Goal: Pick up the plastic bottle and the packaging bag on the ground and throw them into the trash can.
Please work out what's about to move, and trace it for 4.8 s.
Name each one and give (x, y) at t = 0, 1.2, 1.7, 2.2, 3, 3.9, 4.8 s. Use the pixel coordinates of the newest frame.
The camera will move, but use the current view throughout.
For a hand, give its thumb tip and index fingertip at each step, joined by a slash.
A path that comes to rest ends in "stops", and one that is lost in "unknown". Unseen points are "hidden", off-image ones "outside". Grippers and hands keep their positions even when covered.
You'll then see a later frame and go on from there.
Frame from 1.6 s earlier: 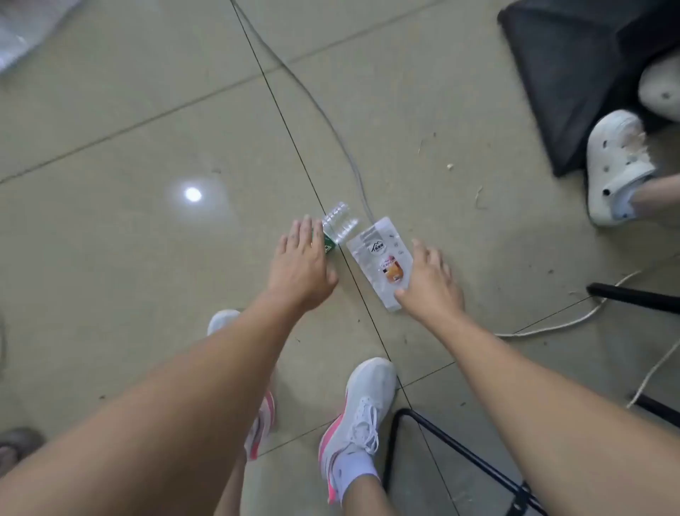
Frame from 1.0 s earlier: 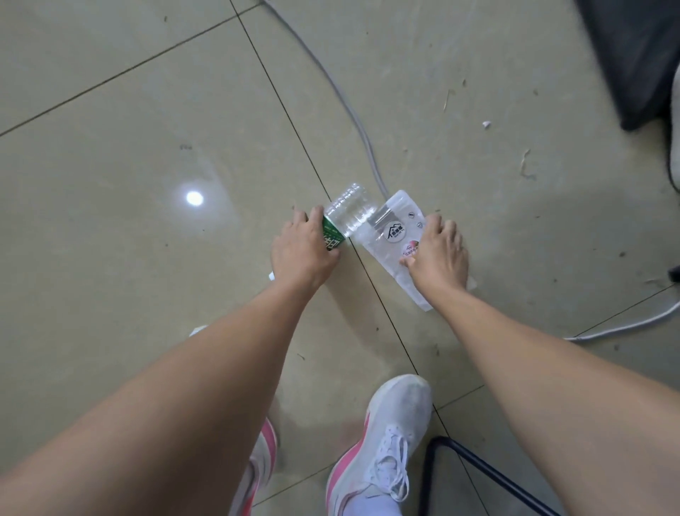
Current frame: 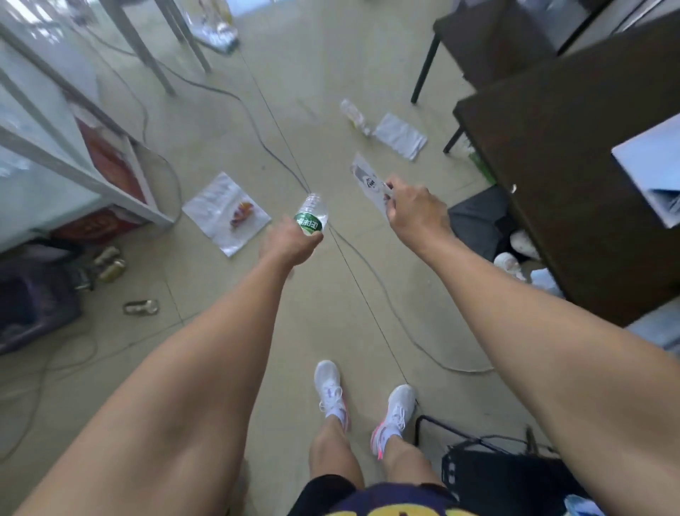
clear water bottle with green label: (307, 221) outside outside outside outside outside outside
white printed snack pouch: (374, 188) outside outside outside outside outside outside
left hand: (321, 232)/(294, 231) outside outside outside outside outside outside
right hand: (392, 196)/(394, 194) outside outside outside outside outside outside

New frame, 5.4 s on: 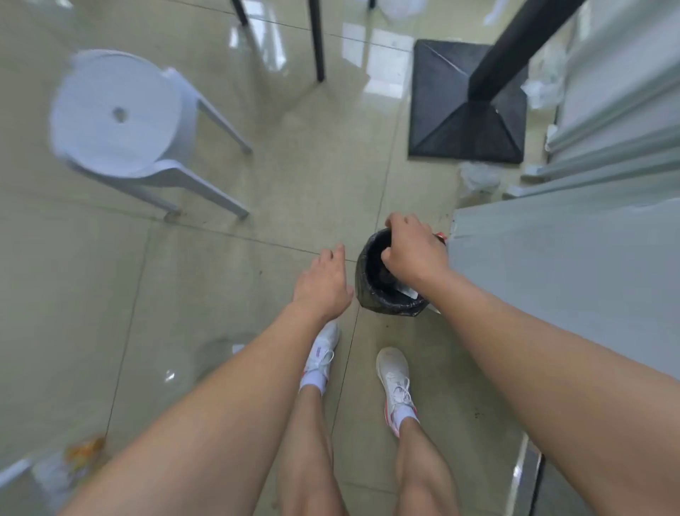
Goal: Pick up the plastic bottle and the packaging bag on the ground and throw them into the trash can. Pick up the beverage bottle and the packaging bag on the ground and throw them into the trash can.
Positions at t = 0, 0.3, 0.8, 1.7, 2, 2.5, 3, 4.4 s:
clear water bottle with green label: (396, 326) (413, 410) hidden hidden hidden hidden hidden hidden
left hand: (343, 284)/(336, 248) (211, 391)/(157, 326) outside outside outside outside outside outside
right hand: (394, 248)/(393, 226) (283, 291)/(265, 229) outside unknown

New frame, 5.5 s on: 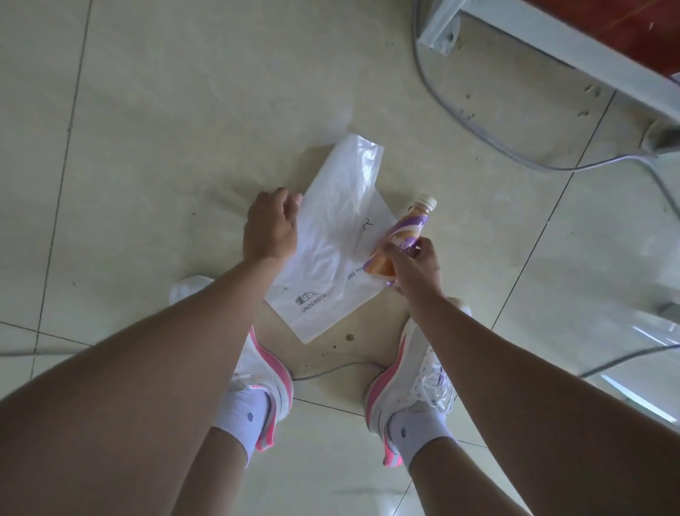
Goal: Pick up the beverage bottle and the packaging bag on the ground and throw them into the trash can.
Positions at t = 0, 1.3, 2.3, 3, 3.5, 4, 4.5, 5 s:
large white plastic bag with lettering: (329, 234) hidden hidden hidden hidden hidden hidden outside

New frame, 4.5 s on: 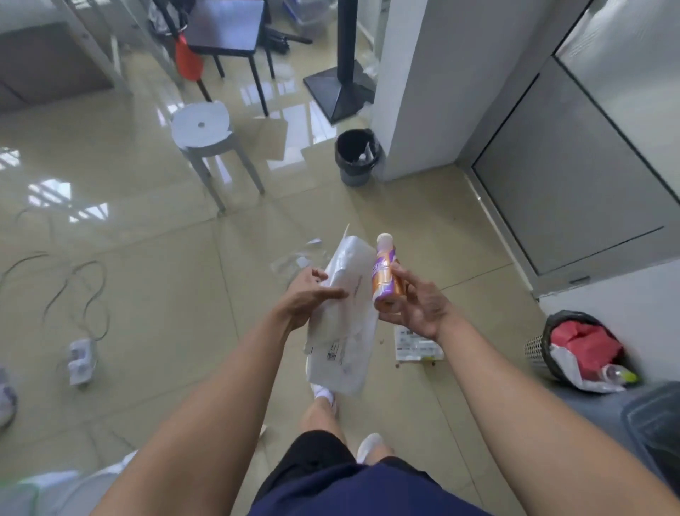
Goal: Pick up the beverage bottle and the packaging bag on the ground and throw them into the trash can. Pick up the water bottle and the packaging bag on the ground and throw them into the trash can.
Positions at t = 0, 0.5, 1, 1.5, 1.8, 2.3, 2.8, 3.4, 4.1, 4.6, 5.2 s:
large white plastic bag with lettering: (344, 314) (361, 204) (387, 128) (364, 122) (360, 139) (356, 147) (361, 151) stops
orange and purple beverage bottle: (386, 275) (390, 163) (412, 92) (379, 85) (361, 114) (360, 128) (352, 113) hidden hidden hidden hidden
left hand: (351, 295)/(330, 282) (347, 185)/(344, 191) (372, 113)/(369, 116) (349, 113)/(350, 112) (346, 133)/(346, 131) (344, 147)/(344, 147) (340, 134)/(341, 137) (320, 89)/(291, 82) (428, 247)/(417, 280) (493, 421)/(518, 495) outside
right hand: (388, 270)/(376, 279) (387, 154)/(382, 174) (410, 83)/(408, 98) (374, 82)/(376, 91) (360, 113)/(370, 112) (363, 124)/(369, 124) (362, 112)/(364, 112) (321, 55)/(311, 55) (360, 198)/(341, 208) (407, 357)/(383, 376) outside

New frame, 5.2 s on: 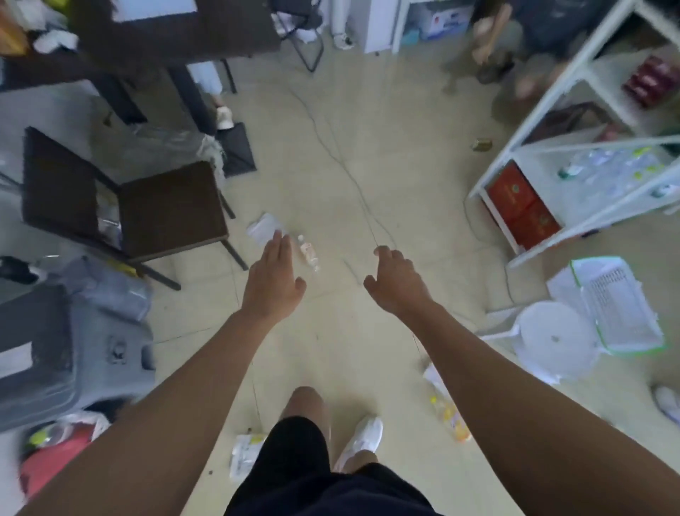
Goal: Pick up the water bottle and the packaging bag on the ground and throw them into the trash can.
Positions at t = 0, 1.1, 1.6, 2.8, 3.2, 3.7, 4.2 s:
small translucent white bag: (265, 229) (265, 229) (265, 229) (240, 171) (222, 152) (266, 249) (416, 440)
clear bottle with pale yellow label: (308, 253) (308, 253) (308, 253) (235, 128) (171, 61) (163, 198) (295, 477)
left hand: (298, 279)/(283, 236) (267, 188)/(258, 172) (268, 232)/(253, 238) (230, 172)/(232, 170) (215, 152)/(213, 152) (270, 255)/(270, 259) (437, 477)/(433, 464)
right hand: (375, 277)/(378, 252) (296, 174)/(292, 163) (296, 242)/(304, 234) (219, 121)/(226, 113) (149, 55)/(145, 47) (154, 199)/(109, 195) outside

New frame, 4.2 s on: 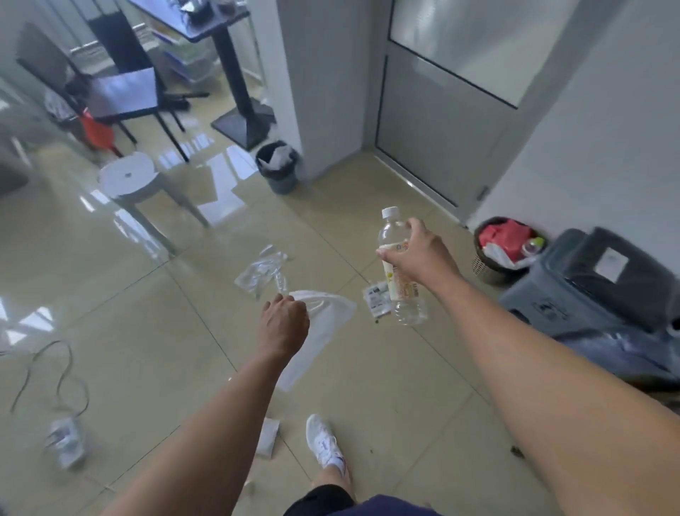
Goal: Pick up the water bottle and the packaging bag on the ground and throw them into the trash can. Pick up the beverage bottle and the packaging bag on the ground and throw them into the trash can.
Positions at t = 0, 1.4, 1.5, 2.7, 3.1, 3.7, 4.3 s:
small translucent white bag: (313, 330) (254, 137) (249, 130) (269, 161) (275, 158) (275, 158) hidden
clear bottle with pale yellow label: (401, 267) (276, 73) (274, 66) (273, 138) (257, 134) hidden hidden
left hand: (299, 310)/(300, 318) (239, 114)/(238, 119) (233, 107)/(233, 111) (249, 148)/(251, 148) (241, 146)/(241, 148) (208, 98)/(191, 101) (280, 152)/(269, 173)
right hand: (378, 250)/(405, 226) (256, 58)/(268, 55) (254, 51)/(265, 50) (259, 135)/(266, 135) (255, 127)/(260, 128) (209, 70)/(206, 72) (217, 109)/(201, 120)

